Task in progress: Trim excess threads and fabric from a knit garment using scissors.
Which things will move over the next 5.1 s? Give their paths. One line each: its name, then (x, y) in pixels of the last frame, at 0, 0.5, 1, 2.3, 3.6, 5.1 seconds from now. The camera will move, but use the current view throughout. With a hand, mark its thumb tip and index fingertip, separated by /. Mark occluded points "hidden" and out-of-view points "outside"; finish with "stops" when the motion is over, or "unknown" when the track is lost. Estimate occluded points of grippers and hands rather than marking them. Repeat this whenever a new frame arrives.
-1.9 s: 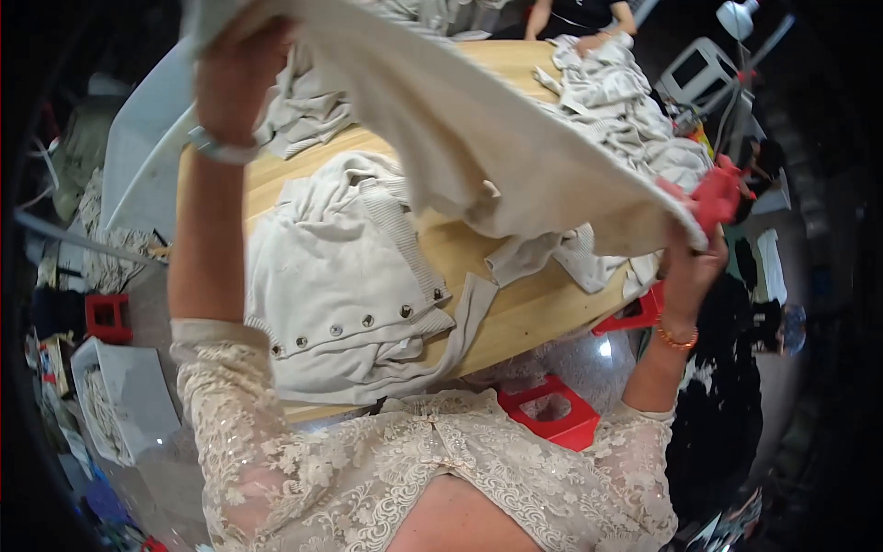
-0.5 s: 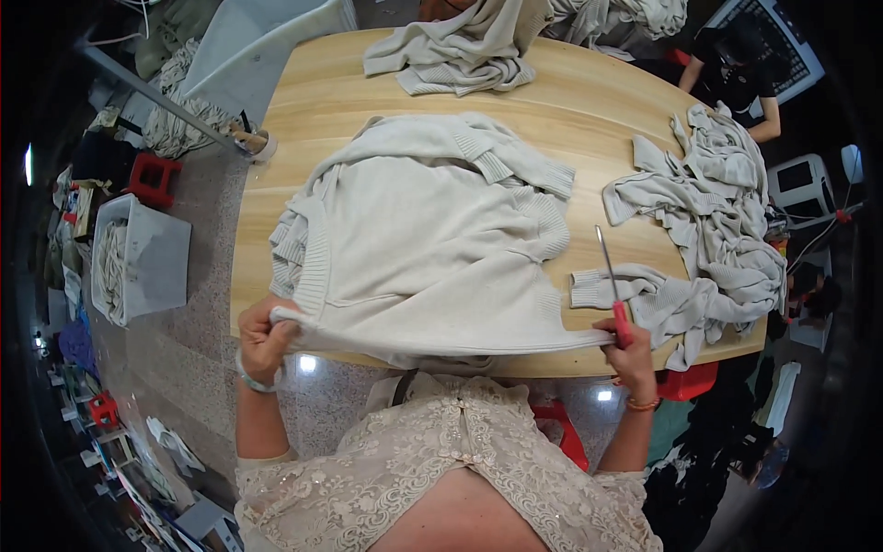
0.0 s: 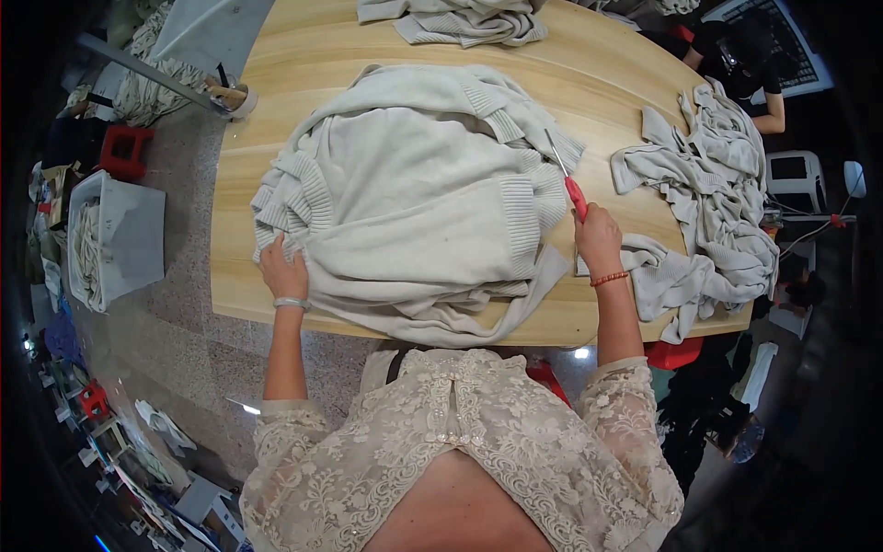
cream knit cardigan with buttons: (411, 214) (406, 204) (406, 204) (400, 196) (404, 173) (405, 195)
red-handled scissors: (568, 179) (573, 237) (398, 264) (426, 204) (516, 91) (413, 286)
left hand: (299, 254)/(288, 238) (524, 244)/(525, 210) (520, 244)/(523, 210) (293, 246)/(291, 238) (315, 269)/(321, 252) (334, 275)/(325, 270)
right hand: (572, 215)/(586, 218) (585, 265)/(592, 251) (441, 280)/(444, 264) (427, 232)/(452, 234) (497, 127)/(524, 136) (439, 313)/(436, 288)

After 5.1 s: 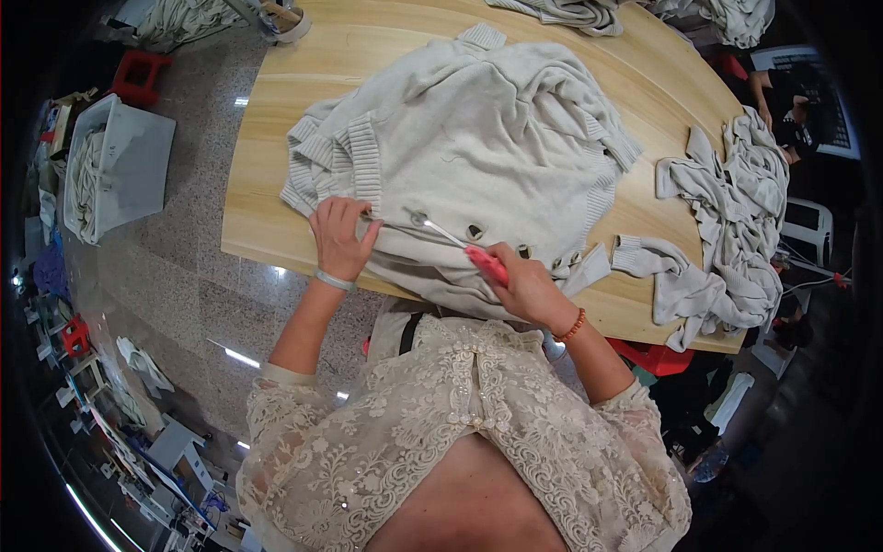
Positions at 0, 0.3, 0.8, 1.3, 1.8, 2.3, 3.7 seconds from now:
cream knit cardigan with buttons: (476, 155) (476, 154) (484, 160) (497, 161) (501, 163) (507, 164) (534, 178)
red-handled scissors: (468, 250) (507, 259) (504, 266) (490, 274) (481, 272) (515, 290) (571, 323)
left hand: (380, 225)/(373, 217) (426, 235)/(416, 238) (420, 235)/(411, 225) (416, 219)/(415, 207) (414, 223)/(413, 209) (465, 241)/(467, 229) (537, 262)/(546, 253)
right hand: (491, 282)/(492, 256) (528, 289)/(528, 268) (525, 292)/(528, 275) (504, 305)/(515, 288) (497, 305)/(509, 290) (526, 320)/(538, 311) (569, 350)/(578, 348)

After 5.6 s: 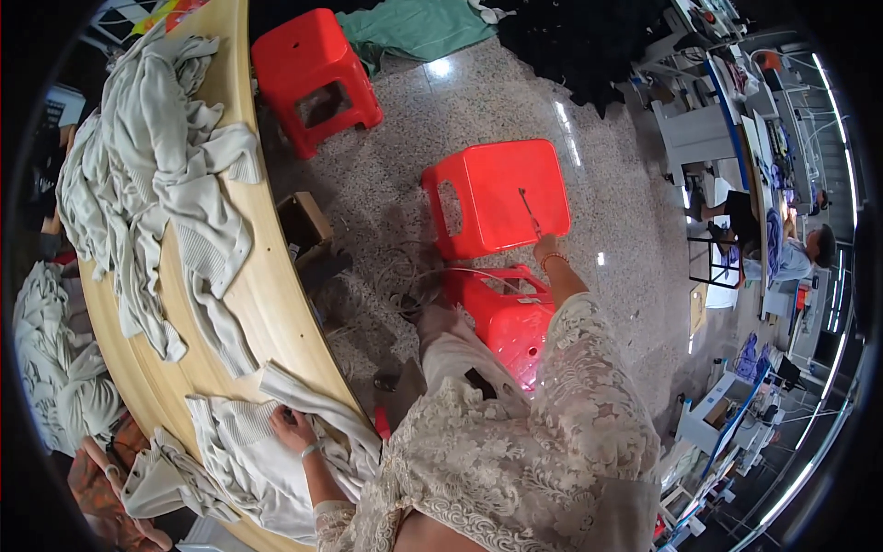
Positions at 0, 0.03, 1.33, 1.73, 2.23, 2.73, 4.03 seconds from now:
cream knit cardigan with buttons: (262, 469) (262, 469) (262, 469) (296, 487) (276, 521) (290, 493) (299, 509)
left hand: (293, 410)/(284, 408) (293, 411)/(283, 409) (365, 511)/(343, 515) (377, 509)/(355, 513) outside (388, 513)/(374, 521) (369, 513)/(368, 510)
right hand: (540, 242)/(544, 242) (540, 240)/(543, 241) (316, 375)/(294, 374) (292, 387)/(277, 397) (166, 468)/(162, 477) (271, 422)/(260, 412) (363, 507)/(358, 504)

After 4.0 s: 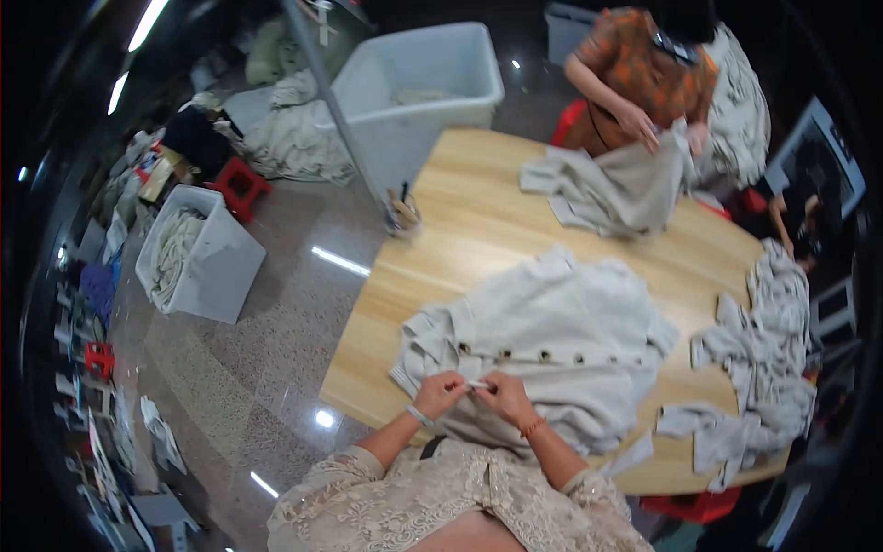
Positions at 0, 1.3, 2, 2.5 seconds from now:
left hand: (465, 388)/(464, 385) (494, 361)/(484, 364) (496, 382)/(492, 362) (485, 378)/(488, 367)
right hand: (477, 391)/(480, 384) (494, 382)/(495, 373) (501, 376)/(501, 360) (499, 380)/(497, 364)

